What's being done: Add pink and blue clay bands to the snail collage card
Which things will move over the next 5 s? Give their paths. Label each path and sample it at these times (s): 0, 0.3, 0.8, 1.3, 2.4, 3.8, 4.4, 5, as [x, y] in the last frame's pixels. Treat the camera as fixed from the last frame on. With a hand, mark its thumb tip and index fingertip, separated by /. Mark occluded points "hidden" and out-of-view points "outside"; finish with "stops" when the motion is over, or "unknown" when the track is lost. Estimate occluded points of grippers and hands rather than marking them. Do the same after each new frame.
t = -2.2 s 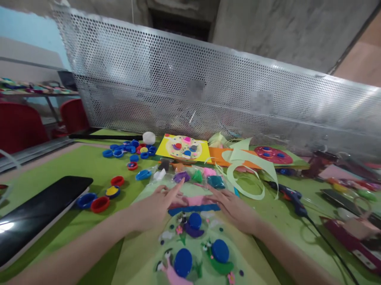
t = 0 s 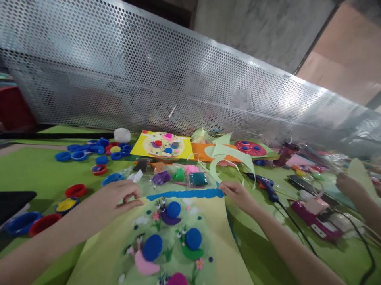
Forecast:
clear bag of blue clay: [113, 179] [113, 179] [113, 179] [113, 179] [113, 179] [124, 176] [145, 204] [152, 214]
left hand: [144, 197]/[133, 205] [144, 194]/[139, 202] [141, 199]/[152, 185] [140, 207]/[159, 192] [129, 220]/[160, 190] [119, 176]/[128, 165] [145, 203]/[153, 182] [151, 216]/[159, 194]
right hand: [218, 184]/[227, 197] [220, 182]/[230, 195] [216, 188]/[207, 178] [185, 208]/[178, 186] [185, 205]/[176, 182] [194, 194]/[185, 186] [173, 205]/[159, 203] [167, 219]/[164, 186]

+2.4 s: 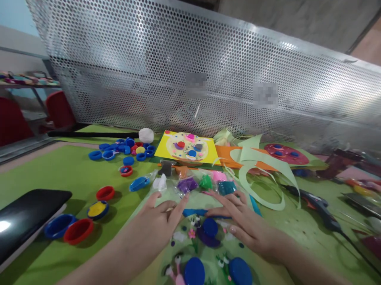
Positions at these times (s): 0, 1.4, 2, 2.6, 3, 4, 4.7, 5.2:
clear bag of blue clay: [139, 184] [152, 181] [182, 225] [186, 235] [184, 234] [195, 251] [179, 232] [188, 243]
left hand: [156, 229]/[187, 198] [147, 180]/[155, 167] [178, 219]/[187, 193] [183, 234]/[193, 209] [184, 237]/[187, 211] [203, 271]/[196, 237] [178, 235]/[176, 209] [175, 251]/[183, 227]
right hand: [224, 226]/[209, 193] [234, 212]/[221, 199] [217, 231]/[199, 226] [203, 242]/[197, 199] [200, 248]/[203, 187] [211, 261]/[203, 208] [206, 271]/[200, 205] outside/[195, 203]

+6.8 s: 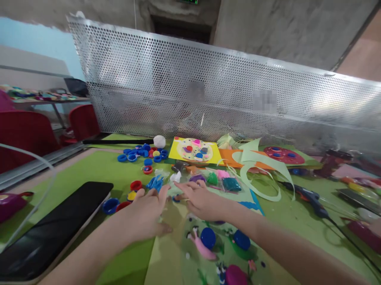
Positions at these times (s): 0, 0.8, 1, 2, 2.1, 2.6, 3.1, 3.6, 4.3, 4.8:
left hand: [165, 223]/[170, 191] [171, 241]/[171, 195] [172, 241]/[167, 193] [175, 240]/[172, 200] [174, 240]/[173, 201] [173, 239]/[171, 198] [173, 238]/[169, 193] [172, 239]/[171, 193] [172, 239]/[169, 189] [170, 238]/[170, 193]
right hand: [191, 203]/[175, 184] [191, 200]/[174, 186] [191, 202]/[174, 187] [190, 187]/[184, 174] [188, 188]/[180, 173] [194, 197]/[185, 178] [191, 197]/[181, 178] [194, 200]/[182, 183] [185, 203]/[171, 184] [192, 202]/[176, 187]

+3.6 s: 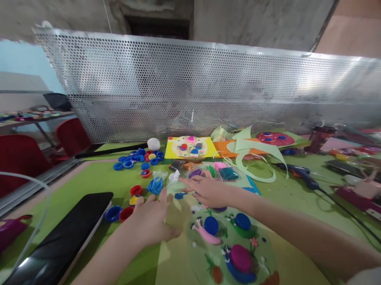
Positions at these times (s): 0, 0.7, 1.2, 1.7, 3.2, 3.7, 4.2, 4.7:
left hand: [177, 233]/[171, 191] [177, 233]/[169, 188] [176, 232]/[170, 191] [176, 233]/[170, 190] [178, 231]/[169, 190] [176, 230]/[172, 192] [177, 231]/[170, 190] [162, 186]/[152, 179]
right hand: [194, 194]/[180, 180] [186, 198]/[169, 183] [192, 196]/[175, 184] [193, 197]/[172, 185] [203, 196]/[181, 185] [202, 189]/[183, 178] [204, 191]/[186, 178] [193, 184]/[179, 169]

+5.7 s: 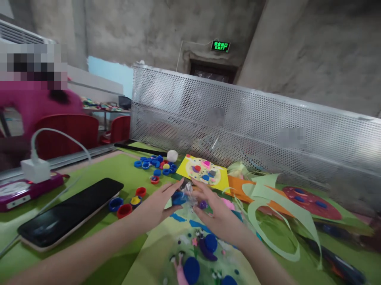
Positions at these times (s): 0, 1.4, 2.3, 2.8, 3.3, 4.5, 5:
clear bag of blue clay: [180, 197] [184, 209] [154, 181] [154, 186] stops
left hand: [180, 203]/[184, 182] [184, 218]/[193, 201] [158, 210]/[173, 183] [158, 253]/[169, 188] [150, 261]/[168, 196] [147, 271]/[166, 199] [147, 261]/[167, 196]
right hand: [196, 209]/[192, 181] [190, 228]/[182, 199] [181, 224]/[174, 195] [175, 225]/[166, 203] [180, 213]/[170, 198] [164, 219]/[164, 202] [167, 215]/[164, 201]

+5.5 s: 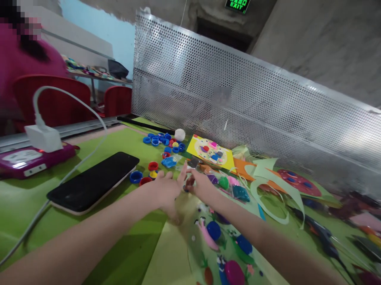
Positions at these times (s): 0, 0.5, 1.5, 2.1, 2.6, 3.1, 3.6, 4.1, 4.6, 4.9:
small piece of blue clay: [186, 188] [183, 185] [183, 190] [183, 190] [183, 190] [183, 190] [183, 190] [183, 190] [169, 195] [166, 197]
left hand: [177, 221]/[187, 169] [184, 215]/[186, 168] [177, 230]/[180, 168] [180, 232]/[193, 178] [180, 231]/[191, 171] [178, 228]/[193, 173] [172, 230]/[182, 171] [177, 248]/[182, 196] [173, 254]/[174, 214] [174, 256]/[174, 214]
right hand: [186, 188]/[181, 173] [182, 190]/[179, 173] [198, 172]/[193, 157] [201, 192]/[189, 181] [199, 194]/[191, 180] [198, 194]/[188, 180] [203, 195]/[189, 182] [203, 196]/[191, 182] [186, 201]/[169, 186] [186, 205]/[166, 187]

